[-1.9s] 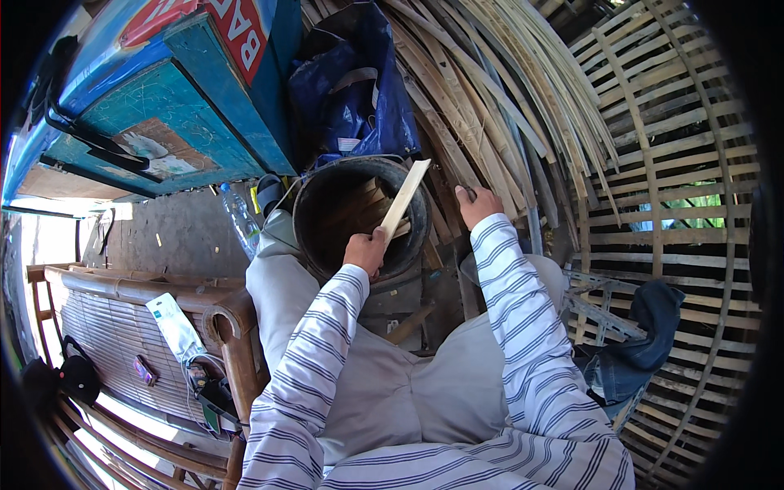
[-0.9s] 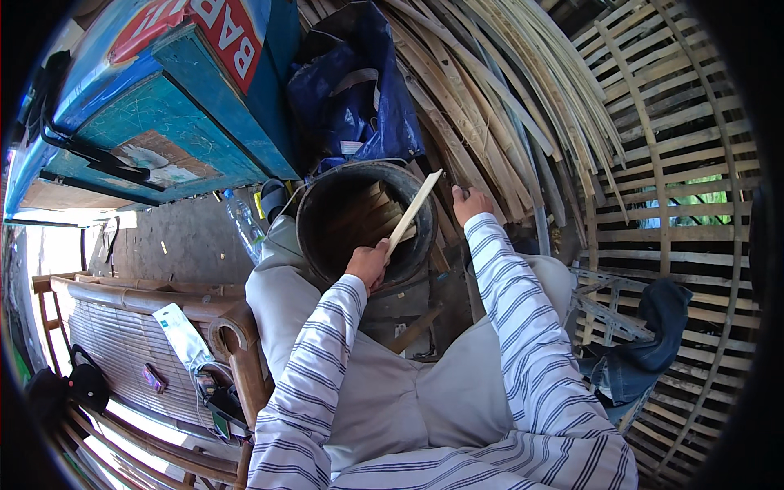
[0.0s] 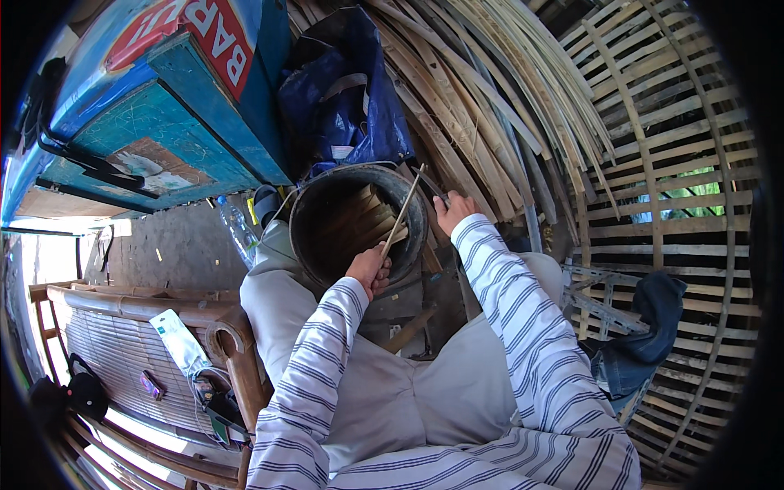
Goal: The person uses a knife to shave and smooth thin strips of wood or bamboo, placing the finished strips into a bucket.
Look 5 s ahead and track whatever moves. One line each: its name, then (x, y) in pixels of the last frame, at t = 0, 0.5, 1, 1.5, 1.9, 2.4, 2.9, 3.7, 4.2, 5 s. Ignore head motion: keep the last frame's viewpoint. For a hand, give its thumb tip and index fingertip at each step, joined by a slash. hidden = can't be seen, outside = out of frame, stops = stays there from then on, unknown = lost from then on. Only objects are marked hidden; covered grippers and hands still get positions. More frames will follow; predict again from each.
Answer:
short flat bamboo strip: (402, 216) (406, 217) (391, 213) (374, 218) (384, 229) (387, 237) (356, 215) (389, 212) (392, 216) (399, 218)
knife: (434, 187) (465, 193) (435, 219) (406, 224) (411, 225) (414, 224) (497, 179) (395, 228) (402, 226) (416, 212)
left hand: (381, 241)/(384, 263) (382, 243)/(384, 266) (387, 235)/(395, 240) (365, 229)/(358, 227) (396, 195)/(392, 179) (338, 236)/(336, 180) (368, 253)/(354, 246) (383, 236)/(389, 250) (391, 240)/(394, 256) (395, 243)/(397, 256)
right hand: (438, 198)/(452, 198) (462, 196)/(477, 197) (413, 249)/(429, 241) (402, 260)/(423, 223) (407, 261)/(419, 223) (422, 267)/(426, 220) (482, 198)/(491, 201) (408, 243)/(419, 234) (412, 239)/(426, 234) (420, 228)/(434, 225)

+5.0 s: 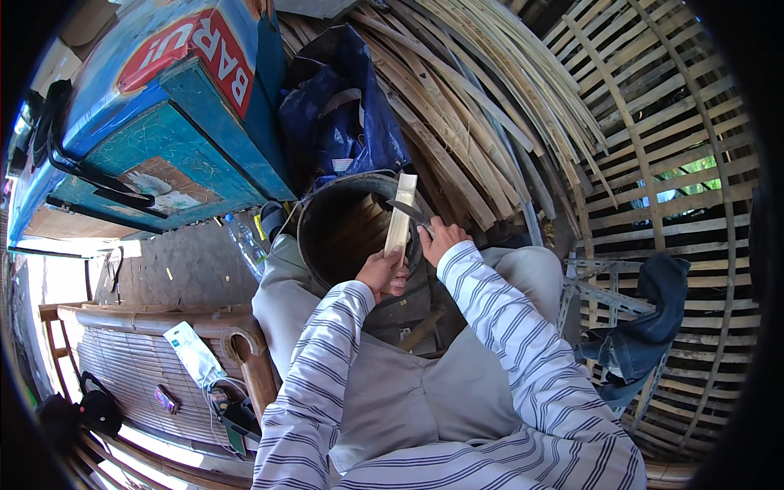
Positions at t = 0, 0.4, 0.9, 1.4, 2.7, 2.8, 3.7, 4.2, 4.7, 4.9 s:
short flat bamboo strip: (399, 223) (392, 220) (390, 224) (397, 227) (403, 221) (417, 254) (399, 229) (405, 242) stops
knife: (415, 216) (413, 202) (407, 186) (457, 185) (420, 198) (452, 203) (424, 214) (430, 220) (411, 237) (416, 234)
left hand: (398, 246)/(401, 259) (399, 242)/(401, 255) (405, 248)/(407, 260) (393, 239)/(401, 256) (406, 248)/(409, 261) (413, 273)/(413, 286) (392, 252)/(394, 265) (396, 260)/(400, 278) stops
right hand: (420, 231)/(434, 227) (417, 213)/(431, 208) (421, 196)/(433, 195) (449, 187)/(461, 187) (430, 206)/(441, 204) (451, 203)/(460, 204) (431, 223)/(440, 219) (435, 228)/(443, 227) (424, 245)/(435, 239) (427, 242)/(438, 237)

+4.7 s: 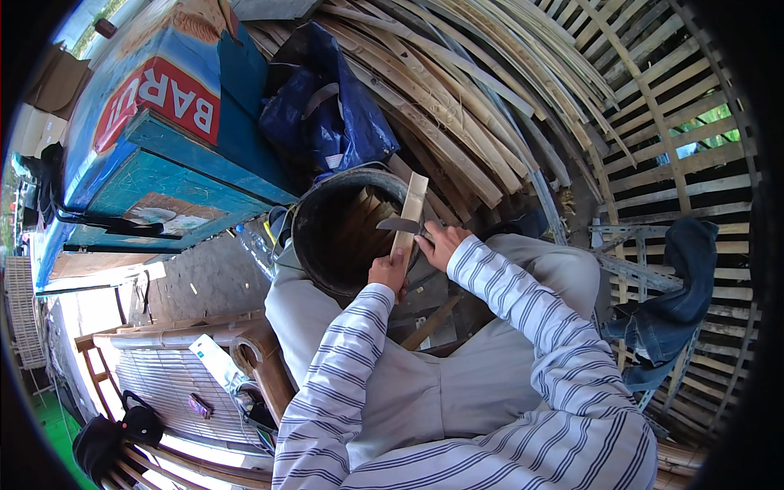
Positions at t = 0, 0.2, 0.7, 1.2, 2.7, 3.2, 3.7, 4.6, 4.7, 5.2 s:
short flat bamboo strip: (407, 227) (406, 229) (402, 229) (406, 229) (353, 192) (367, 174) (358, 165) (369, 166) (359, 166) (358, 162)
knife: (410, 227) (416, 223) (409, 235) (415, 226) (434, 205) (422, 185) (399, 174) (403, 205) (388, 178) (387, 175)
left hand: (402, 247)/(404, 268) (399, 248)/(402, 269) (397, 250)/(400, 270) (400, 247)/(403, 270) (332, 196)/(329, 185) (343, 161)/(335, 149) (332, 149)/(326, 138) (339, 142)/(337, 142) (330, 148)/(329, 147) (330, 148)/(331, 147)
right hand: (424, 234)/(437, 226) (427, 231)/(441, 223) (425, 238)/(438, 229) (428, 237)/(440, 228) (433, 225)/(453, 204) (420, 209)/(441, 184) (402, 199)/(420, 174) (402, 213)/(415, 200) (391, 201)/(402, 186) (383, 193)/(395, 179)

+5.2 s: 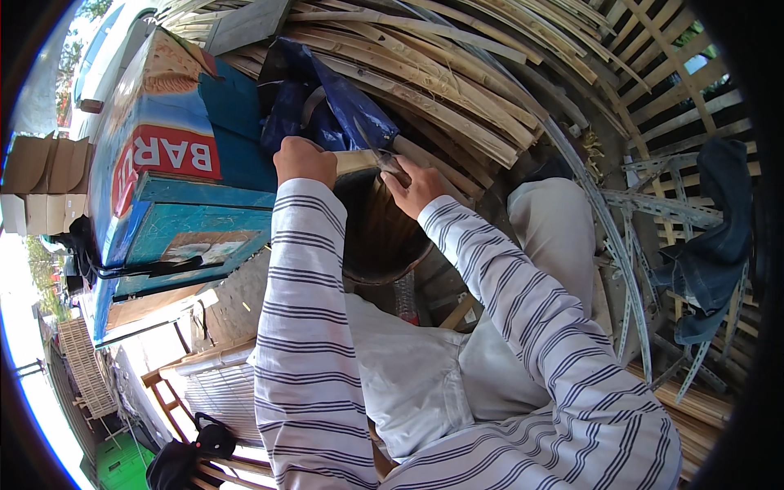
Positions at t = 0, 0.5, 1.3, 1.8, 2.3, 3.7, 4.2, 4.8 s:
knife: (386, 163) (379, 153) (380, 154) (379, 172) (381, 174) (386, 173) (386, 173) (397, 188)
right hand: (386, 181)/(396, 164) (386, 178)/(394, 160) (389, 178)/(395, 163) (381, 188)/(390, 168) (389, 189)/(400, 173) (392, 192)/(401, 175) (390, 191)/(399, 175) (402, 203)/(416, 190)

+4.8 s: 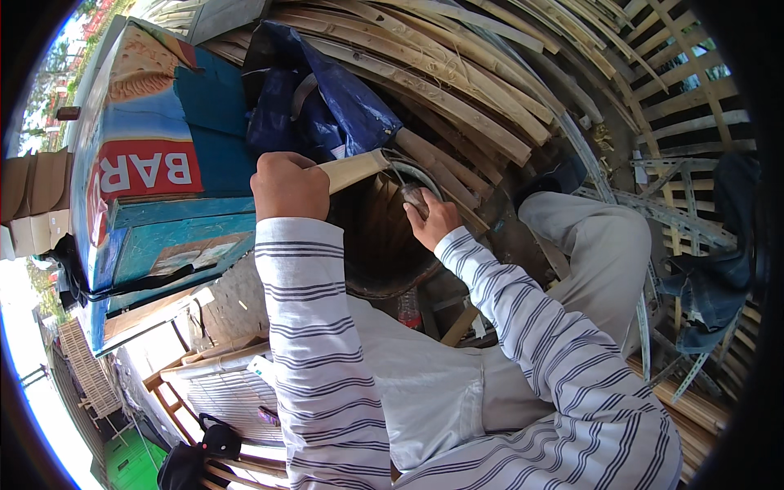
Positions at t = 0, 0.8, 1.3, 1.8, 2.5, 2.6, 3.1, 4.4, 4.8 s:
short flat bamboo strip: (344, 171) (444, 219) (405, 205) (417, 193) (414, 202) (415, 202) (413, 185) (424, 197) (423, 192)
knife: (405, 187) (482, 164) (436, 175) (428, 193) (433, 197) (431, 200) (435, 201) (443, 162) (440, 162)
left hand: (310, 170)/(315, 167) (425, 250)/(432, 240) (414, 233)/(421, 224) (414, 216)/(429, 223) (420, 222)/(434, 218) (417, 220)/(432, 219) (420, 212)/(434, 224) (431, 222)/(443, 231) (428, 219)/(440, 230)
right hand: (411, 205)/(427, 189) (485, 190)/(500, 171) (456, 197)/(458, 168) (438, 207)/(449, 188) (436, 203)/(459, 193) (435, 207)/(458, 196) (433, 208)/(459, 202) (445, 168)/(471, 164) (441, 170)/(466, 168)

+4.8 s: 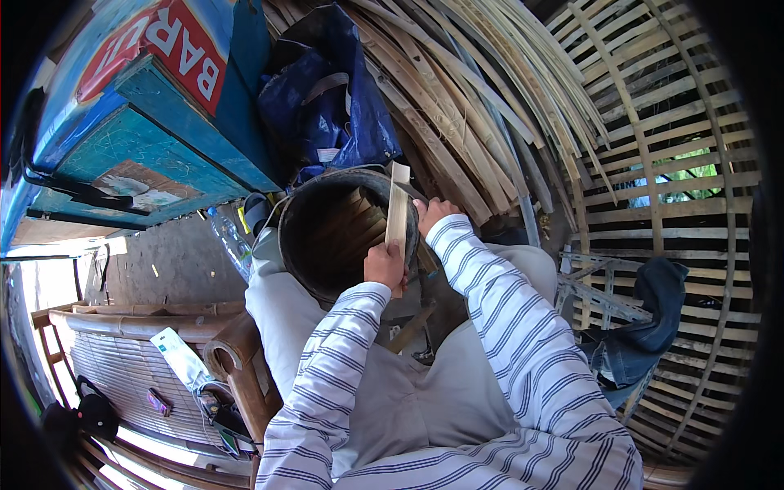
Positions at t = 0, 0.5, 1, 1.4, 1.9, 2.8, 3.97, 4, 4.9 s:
short flat bamboo strip: (397, 216) (396, 219) (395, 211) (395, 210) (402, 229) (396, 229) (392, 238) stops
knife: (416, 196) (414, 195) (410, 189) (416, 187) (415, 196) (418, 201) (411, 216) (405, 221) (418, 203)
left hand: (394, 241)/(399, 254) (396, 242)/(401, 255) (396, 237)/(400, 246) (392, 233)/(400, 241) (398, 252)/(402, 264) (388, 250)/(391, 266) (387, 260)/(389, 275) stops
right hand: (417, 203)/(435, 209) (415, 200)/(433, 205) (409, 194)/(428, 201) (416, 190)/(436, 195) (420, 200)/(438, 202) (414, 209)/(431, 210) (413, 214)/(432, 214) (411, 219)/(429, 218) (416, 210)/(433, 213)

